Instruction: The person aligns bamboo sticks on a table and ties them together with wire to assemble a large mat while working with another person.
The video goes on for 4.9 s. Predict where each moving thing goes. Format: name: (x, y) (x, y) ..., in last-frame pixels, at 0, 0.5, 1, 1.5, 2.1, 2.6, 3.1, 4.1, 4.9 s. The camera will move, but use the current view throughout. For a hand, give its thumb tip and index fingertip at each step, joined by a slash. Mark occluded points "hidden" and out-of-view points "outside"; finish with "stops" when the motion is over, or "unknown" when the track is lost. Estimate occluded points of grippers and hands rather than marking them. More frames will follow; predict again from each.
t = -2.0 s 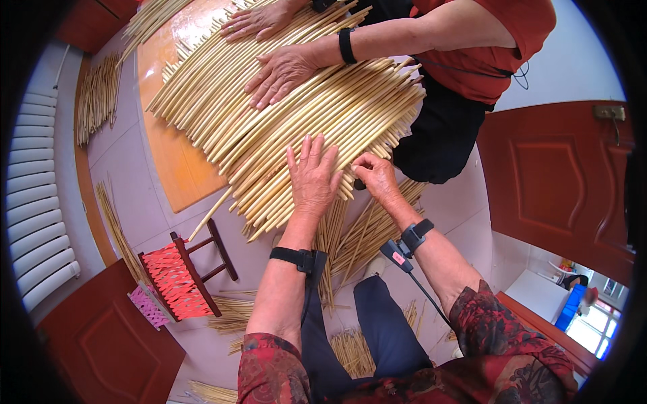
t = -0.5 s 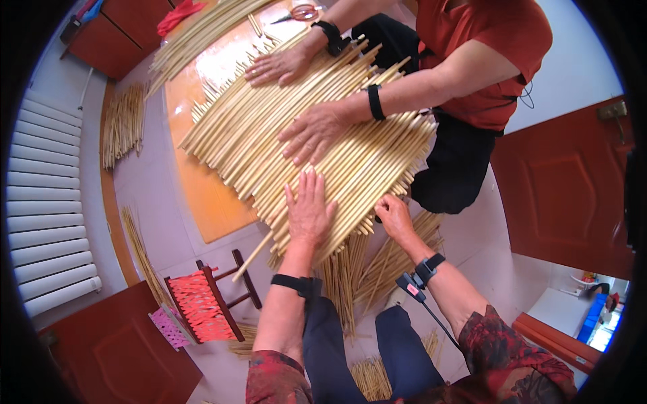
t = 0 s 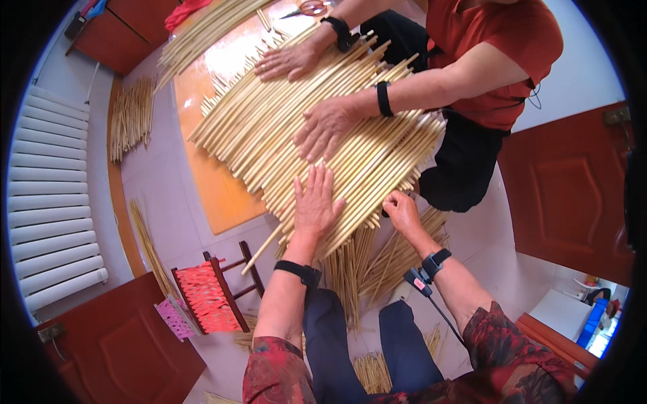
single pale bamboo stick: (382, 197) (382, 197) (384, 194) (386, 194) (396, 210) (404, 268) (399, 292) hidden hidden
left hand: (343, 199)/(328, 169) (344, 202)/(334, 174) (359, 216)/(369, 201) (359, 215)/(369, 199) (359, 213)/(370, 200) (353, 211)/(366, 198) (357, 212)/(370, 198) stops
right hand: (386, 203)/(390, 205) (385, 206)/(387, 206) (380, 192)/(381, 201) (381, 193)/(381, 200) (391, 205)/(391, 212) (387, 277)/(386, 276) (399, 294)/(399, 295) (381, 200)/(384, 198) (384, 204)/(387, 201)

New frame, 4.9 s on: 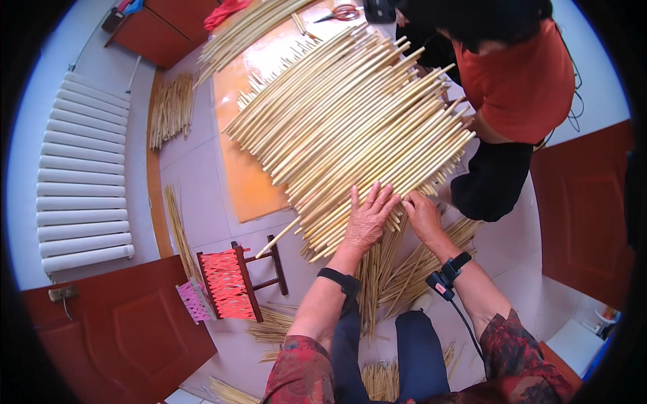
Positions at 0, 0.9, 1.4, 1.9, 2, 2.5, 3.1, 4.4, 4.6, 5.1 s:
left hand: (380, 214)/(396, 195) (361, 308)/(369, 296) (326, 338)/(327, 330) (316, 339)/(316, 329) (315, 342)/(315, 333) (305, 334)/(304, 325) (313, 328)/(313, 318) (307, 337)/(307, 329) (309, 344)/(309, 335) (310, 342)/(311, 333)
right hand: (405, 204)/(409, 201) (421, 208)/(422, 203) (461, 209)/(460, 205) (473, 214)/(468, 213) (473, 206)/(468, 205) (453, 245)/(451, 244) (490, 200)/(485, 198) (494, 165)/(486, 166) (492, 164)/(483, 164) (490, 177)/(482, 177)

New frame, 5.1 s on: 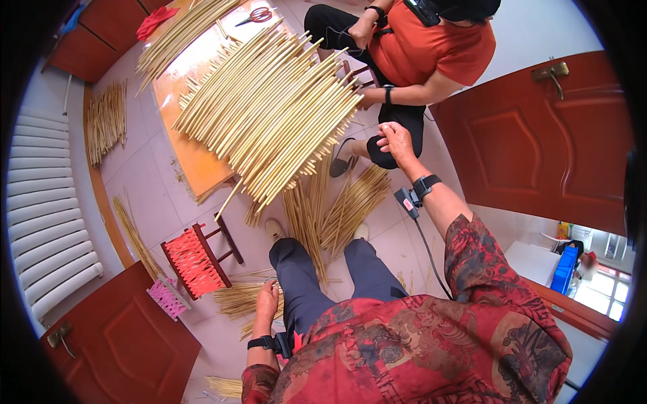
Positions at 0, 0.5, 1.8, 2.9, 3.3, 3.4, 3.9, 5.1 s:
left hand: (275, 288)/(274, 281) (276, 288)/(274, 282) (280, 284)/(278, 278) (280, 278)/(278, 272) (275, 280)/(274, 275) (272, 281)/(271, 275) (274, 279)/(272, 272) (288, 278)/(286, 272)
right hand: (383, 125)/(378, 126) (379, 130)/(374, 132) (375, 133)/(372, 134) (378, 122)/(372, 124) (376, 121)/(372, 123) (377, 120)/(374, 120) (351, 88)/(351, 80) (384, 85)/(381, 81)

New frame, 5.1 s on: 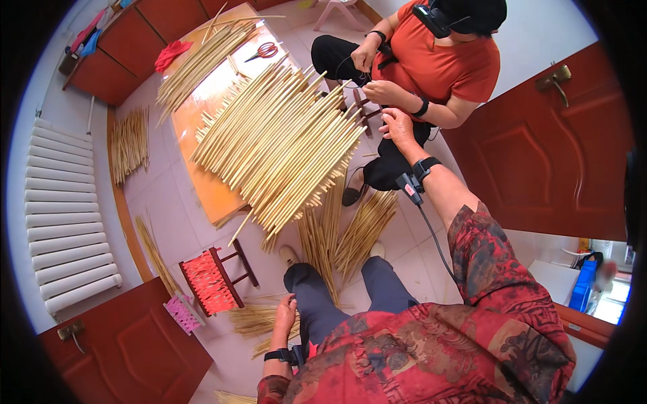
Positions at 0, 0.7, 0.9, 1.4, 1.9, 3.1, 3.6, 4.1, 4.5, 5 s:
left hand: (295, 301)/(294, 296) (291, 308)/(290, 302) (292, 307)/(290, 302) (290, 308)/(289, 302) (294, 312)/(291, 306) (301, 320)/(298, 314) stops
right hand: (383, 115)/(381, 112) (384, 121)/(383, 118) (387, 130)/(384, 127) (383, 186)/(379, 184) (367, 204)/(364, 202) (376, 219)/(372, 217) stops

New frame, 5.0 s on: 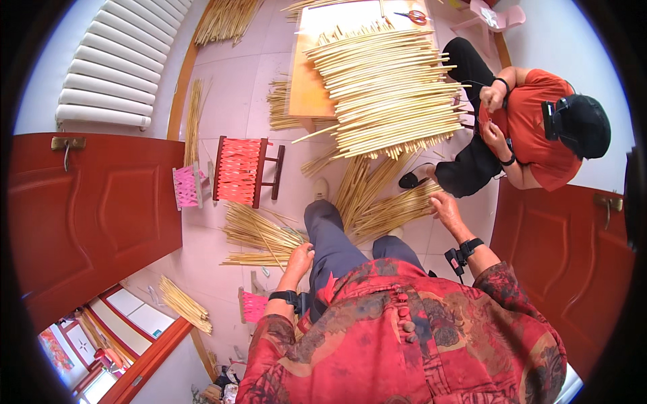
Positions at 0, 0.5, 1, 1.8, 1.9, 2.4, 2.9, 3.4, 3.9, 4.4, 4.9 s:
left hand: (313, 253)/(311, 246) (299, 252)/(298, 246) (308, 262)/(307, 256) (314, 250)/(313, 243) (315, 249)/(314, 242) (312, 252)/(311, 246) (324, 229)/(324, 222) (372, 169)/(377, 162) stops
right hand: (432, 199)/(429, 197) (425, 192)/(422, 191) (420, 192)/(418, 191) (426, 205)/(425, 203) (426, 206)/(425, 204) (427, 204)/(426, 202) (421, 187)/(421, 184) (413, 172)/(411, 170) (407, 176)/(406, 170) (382, 155)/(383, 142) (383, 159)/(382, 145)

